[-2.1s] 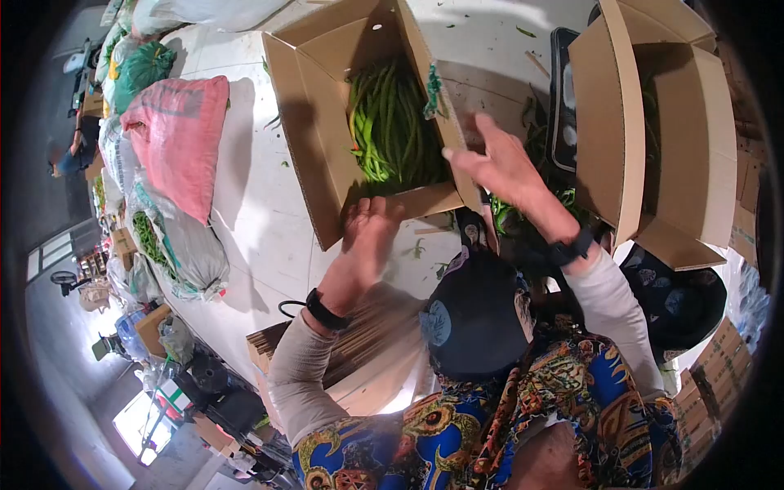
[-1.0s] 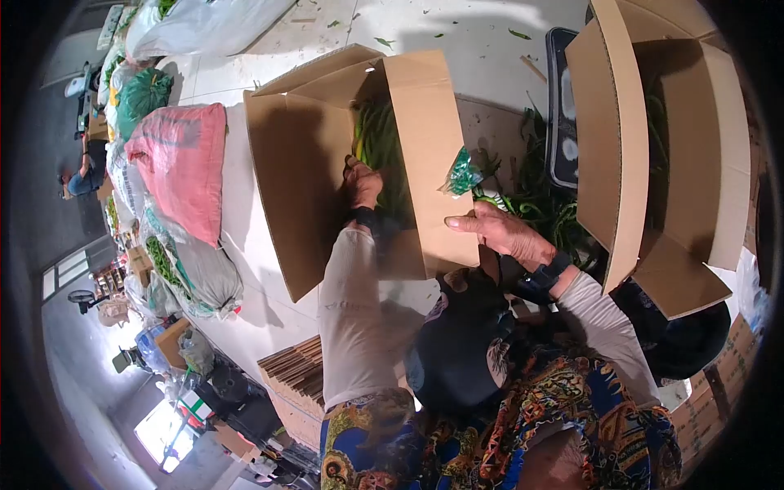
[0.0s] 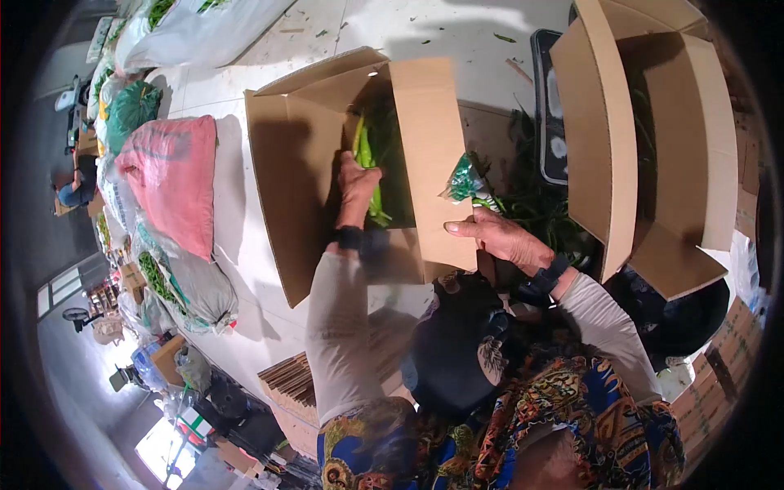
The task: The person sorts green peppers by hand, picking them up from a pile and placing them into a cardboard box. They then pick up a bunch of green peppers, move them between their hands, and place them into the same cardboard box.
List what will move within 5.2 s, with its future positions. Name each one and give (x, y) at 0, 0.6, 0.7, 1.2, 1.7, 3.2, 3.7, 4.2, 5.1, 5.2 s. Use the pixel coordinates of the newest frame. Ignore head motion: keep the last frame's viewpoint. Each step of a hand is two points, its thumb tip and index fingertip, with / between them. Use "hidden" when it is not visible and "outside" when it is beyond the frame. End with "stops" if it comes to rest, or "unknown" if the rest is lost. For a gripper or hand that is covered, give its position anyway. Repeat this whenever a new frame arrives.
open cardboard box with green tape scrap: (365, 171) (366, 187) (357, 208) stops
bunch of long green peppers: (366, 169) (187, 209) (160, 231) outside (732, 368) (552, 396) (532, 379) (549, 377) (558, 389) (551, 393)
thick green pepper: hidden hidden hidden hidden (746, 188) (595, 354) (688, 386) (717, 353) (601, 282) (592, 281)
long orange-red and green pepper: hidden (359, 238) (372, 242) (640, 328) (612, 409) (594, 412) (606, 369) (603, 355) (594, 377) (595, 379)
left hand: (377, 169)/(356, 157) (224, 215)/(209, 159) (191, 219)/(185, 148) (624, 355)/(585, 155) (687, 354)/(687, 203) (544, 386)/(574, 304) (514, 343)/(535, 303) (517, 361)/(546, 309) (522, 368)/(568, 317) (516, 369)/(564, 319)
right hand: (453, 223)/(439, 217) (459, 240)/(443, 220) (467, 238)/(469, 202) (628, 356)/(639, 298) (658, 406)/(665, 412) (589, 400)/(582, 369) (724, 394)/(741, 354) (735, 355)/(744, 327) (598, 294)/(609, 276) (592, 292)/(603, 271)

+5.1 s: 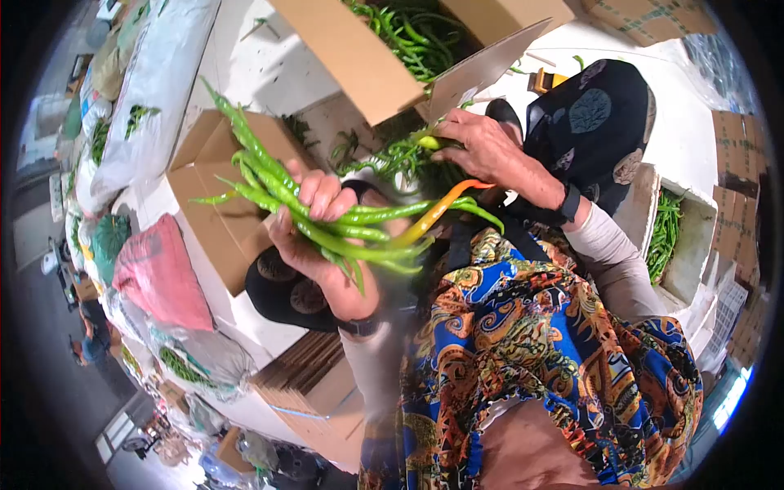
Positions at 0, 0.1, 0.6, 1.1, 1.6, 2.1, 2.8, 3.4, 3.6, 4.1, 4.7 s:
bunch of long green peppers: (312, 214) (306, 219) (320, 208) (315, 200) (318, 197) (313, 186) (318, 191) (308, 203) (315, 188) (317, 196) (323, 197)
long orange-red and green pepper: (435, 213) (437, 214) (427, 202) (497, 124) (408, 139) (406, 183) (437, 123) (433, 145) (374, 167) (390, 152) (386, 155)
left hand: (281, 215)/(292, 161) (279, 217)/(288, 164) (297, 204)/(312, 159) (295, 196)/(304, 166) (294, 193)/(313, 176) (313, 178)/(316, 161) (324, 175)/(316, 152) (288, 199)/(285, 152) (326, 184)/(322, 155) (305, 174)/(319, 167) (296, 169)/(317, 158)
right hand: (441, 155)/(435, 133) (442, 160)/(434, 136) (420, 229)/(396, 220) (504, 72)/(489, 90) (387, 154)/(390, 173) (399, 231)/(404, 199) (410, 146)/(409, 152) (408, 172)/(408, 169) (356, 217)/(378, 189) (385, 191)/(374, 168) (374, 184)/(368, 171)

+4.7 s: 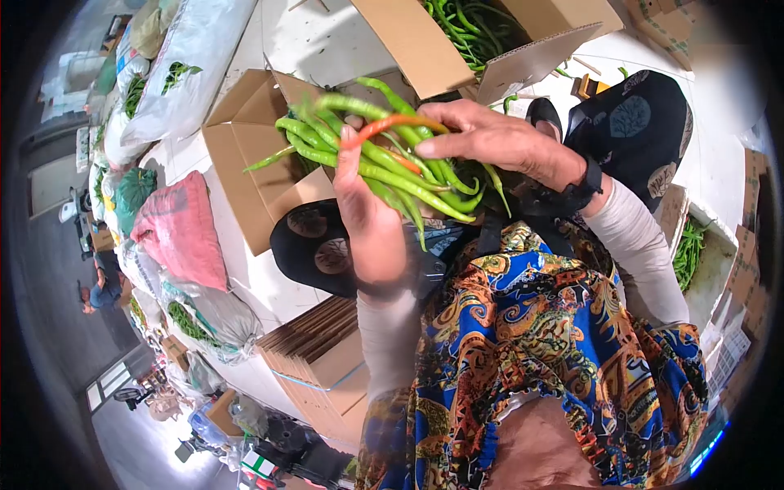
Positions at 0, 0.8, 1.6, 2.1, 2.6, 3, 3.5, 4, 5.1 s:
bunch of long green peppers: (368, 159) (363, 139) (391, 78) outside outside outside outside outside outside
long orange-red and green pepper: (435, 127) (451, 77) (427, 51) outside outside outside outside outside outside
left hand: (345, 127)/(367, 120) (416, 151)/(412, 136) (429, 119)/(410, 81) outside outside outside outside outside outside
right hand: (421, 153)/(414, 142) (429, 91)/(407, 69) (394, 117)/(378, 63) outside outside outside outside outside outside

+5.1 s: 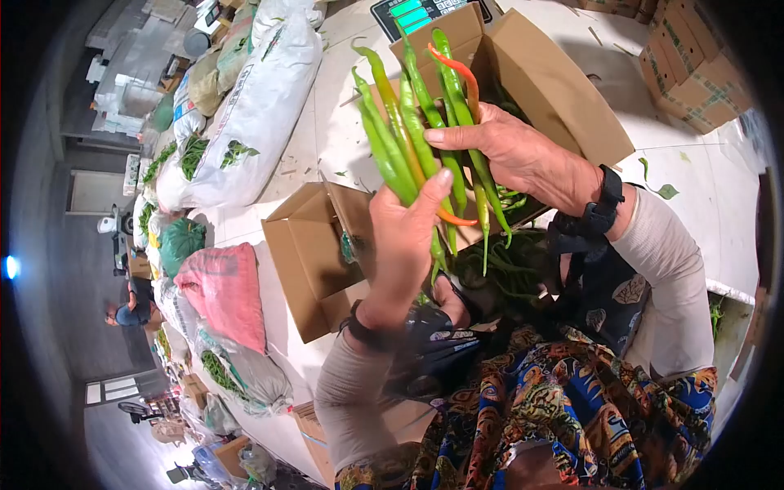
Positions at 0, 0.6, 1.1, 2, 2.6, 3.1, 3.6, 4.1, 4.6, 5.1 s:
bunch of long green peppers: (404, 159) (406, 150) (384, 154) (384, 149) (406, 165) (356, 180) (374, 189) (396, 175) (382, 188) (348, 201)
long orange-red and green pepper: (473, 98) (466, 104) (452, 123) (483, 90) (492, 83) (495, 79) (462, 109) (444, 150) (458, 139) (469, 121)
left hand: (445, 178)/(441, 158) (447, 169)/(442, 158) (415, 152)/(418, 132) (421, 167)/(427, 152) (408, 159)/(427, 142) (351, 164)/(369, 142) (403, 164)/(394, 135) (433, 165)/(432, 151) (365, 163)/(391, 141) (332, 171)/(354, 137)
right hand: (435, 136)/(410, 118) (429, 136)/(410, 128) (429, 172)/(409, 147) (439, 120)/(424, 114) (447, 117)/(427, 104) (449, 115)/(426, 101) (447, 136)/(434, 96) (445, 178)/(425, 122) (448, 160)/(412, 126) (453, 137)/(426, 118)

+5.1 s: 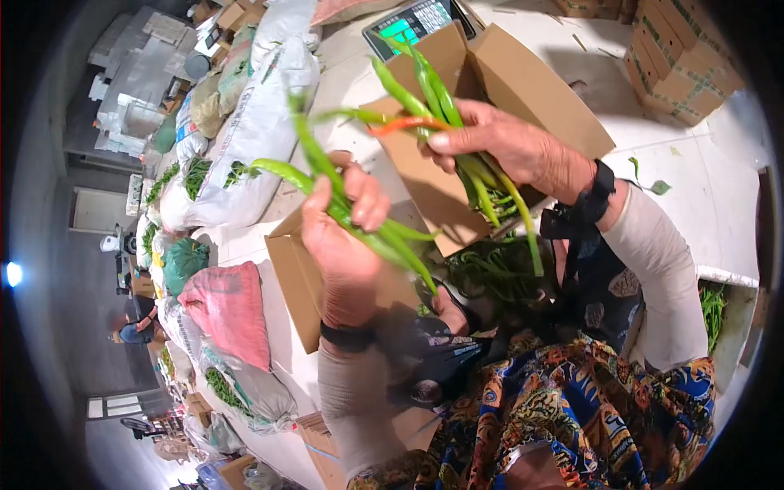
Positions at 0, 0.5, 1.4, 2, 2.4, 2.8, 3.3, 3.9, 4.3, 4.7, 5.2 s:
bunch of long green peppers: (343, 206) (375, 206) (416, 182) (418, 184) (366, 195) (383, 189) (488, 136) (708, 294) hidden hidden hidden
long orange-red and green pepper: (447, 131) (482, 102) (458, 113) (464, 102) (485, 93) (487, 158) (487, 158) (487, 158) (487, 158) (486, 153) hidden
left hand: (329, 180)/(347, 150) (380, 175)/(383, 160) (442, 158)/(434, 162) (454, 159)/(446, 162) (377, 161)/(382, 148) (377, 156)/(393, 140) (506, 145)/(520, 138) (525, 141)/(527, 138) (378, 160)/(385, 156) (323, 245)/(330, 240) (311, 272)/(317, 270)
right hand: (432, 146)/(410, 131) (462, 108)/(415, 97) (435, 121)/(416, 110) (435, 121)/(409, 105) (440, 87)/(425, 90) (460, 119)/(460, 122) (503, 194)/(494, 163) (719, 274)/(721, 271) (567, 114)/(555, 105) (485, 152)/(490, 142) (494, 120)/(475, 108)

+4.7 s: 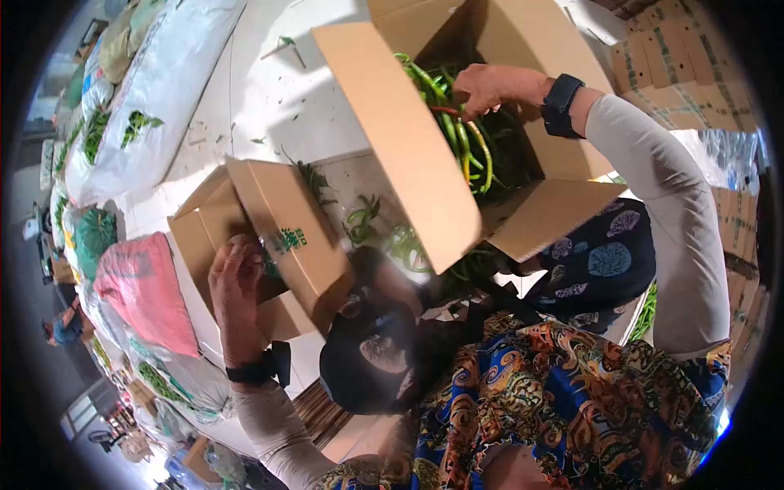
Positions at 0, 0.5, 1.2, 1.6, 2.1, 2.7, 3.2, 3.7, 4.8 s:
open cardboard box with green tape scrap: (263, 251) (263, 251) (236, 293) (234, 288) (233, 287) (228, 288) (282, 406) stops
bunch of long green peppers: hidden hidden hidden (287, 247) (287, 245) (246, 247) (132, 334) (195, 395) (439, 344)
left hand: (236, 255)/(243, 241) (224, 270)/(231, 265) (262, 245)/(264, 237) (300, 247)/(281, 242) (296, 242)/(285, 240) (254, 248)/(244, 240) (111, 331)/(105, 307) (159, 388)/(149, 337) (461, 335)/(470, 288)
right hand: (468, 122)/(473, 107) (479, 78)/(458, 58) (300, 256)/(277, 266) (300, 251)/(276, 261) (297, 249)/(277, 260) (306, 255)/(283, 265) (286, 318)/(260, 281) (393, 427)/(376, 370) (491, 292)/(444, 257)

